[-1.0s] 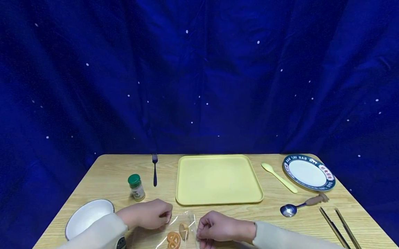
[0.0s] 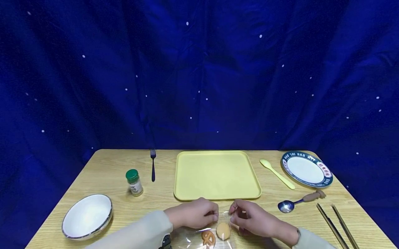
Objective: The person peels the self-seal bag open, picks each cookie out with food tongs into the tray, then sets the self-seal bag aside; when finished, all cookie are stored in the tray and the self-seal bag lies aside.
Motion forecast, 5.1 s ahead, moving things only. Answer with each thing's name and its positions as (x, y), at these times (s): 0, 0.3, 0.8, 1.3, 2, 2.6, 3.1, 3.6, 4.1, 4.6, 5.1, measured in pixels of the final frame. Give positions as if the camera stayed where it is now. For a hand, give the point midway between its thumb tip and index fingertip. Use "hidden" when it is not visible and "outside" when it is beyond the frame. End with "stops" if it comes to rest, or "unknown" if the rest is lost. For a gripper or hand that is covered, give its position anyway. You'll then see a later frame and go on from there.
right hand: (229, 214) (225, 211) (225, 211) (223, 215) (223, 220) (223, 223) (225, 223) (227, 223) (235, 212) (231, 219) (239, 221)

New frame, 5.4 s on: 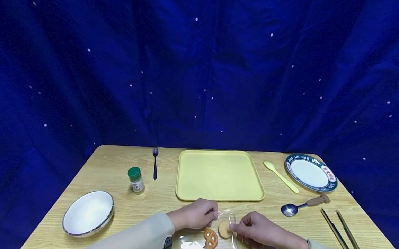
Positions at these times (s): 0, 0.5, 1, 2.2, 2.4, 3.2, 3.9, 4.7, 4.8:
left hand: (217, 212) (216, 213) (207, 212) (195, 209) (196, 208) (196, 208) (190, 204) (193, 229) (191, 230)
right hand: (237, 227) (241, 233) (240, 237) (244, 241) (245, 245) outside (239, 230) stops

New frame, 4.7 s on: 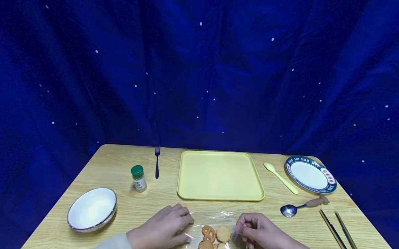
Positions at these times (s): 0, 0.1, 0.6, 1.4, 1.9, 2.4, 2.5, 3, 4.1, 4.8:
left hand: (193, 227) (192, 227) (189, 225) (195, 218) (201, 225) (197, 229) (195, 227) (194, 217) stops

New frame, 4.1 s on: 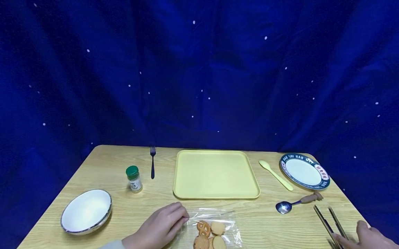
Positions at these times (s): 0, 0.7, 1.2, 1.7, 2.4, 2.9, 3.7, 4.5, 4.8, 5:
metal food tongs: hidden hidden (291, 215) (256, 223) (251, 218) (277, 222) (231, 166) (214, 164) (216, 160) (226, 160)
round ridged cookie: (218, 228) (218, 228) (218, 228) (218, 228) (218, 220) (238, 219) (202, 154) (189, 159) stops

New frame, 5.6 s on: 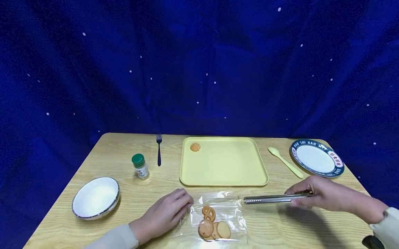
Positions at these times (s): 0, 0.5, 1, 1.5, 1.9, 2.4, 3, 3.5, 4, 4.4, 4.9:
metal food tongs: (284, 199) (262, 219) (261, 219) (291, 198) (269, 159) (251, 159) (244, 153) (270, 162) (286, 211) (259, 210) (247, 210)
pale smooth round cookie: (224, 230) (224, 230) (224, 230) (248, 200) (232, 145) (219, 148) stops
right hand: (286, 198) (268, 216) (270, 216) (293, 197) (264, 160) (246, 159) (245, 154) (273, 167) (294, 212) (262, 209) (247, 207)

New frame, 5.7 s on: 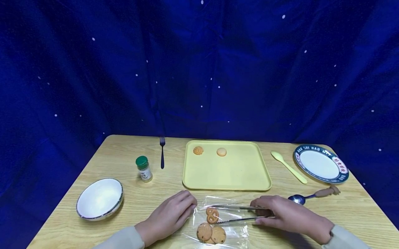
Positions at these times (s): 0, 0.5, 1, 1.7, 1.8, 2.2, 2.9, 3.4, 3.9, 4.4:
metal food tongs: (249, 214) (250, 212) (251, 212) (258, 212) (263, 212) (291, 212) (275, 164) (268, 162) (272, 158) (289, 184)
pretzel-shaped cookie: (212, 215) (212, 215) (212, 214) (218, 213) (223, 213) (248, 206) (245, 156) (243, 154) stops
right hand: (251, 210) (250, 208) (251, 210) (261, 210) (266, 211) (293, 211) (276, 167) (269, 165) (272, 161) (292, 187)

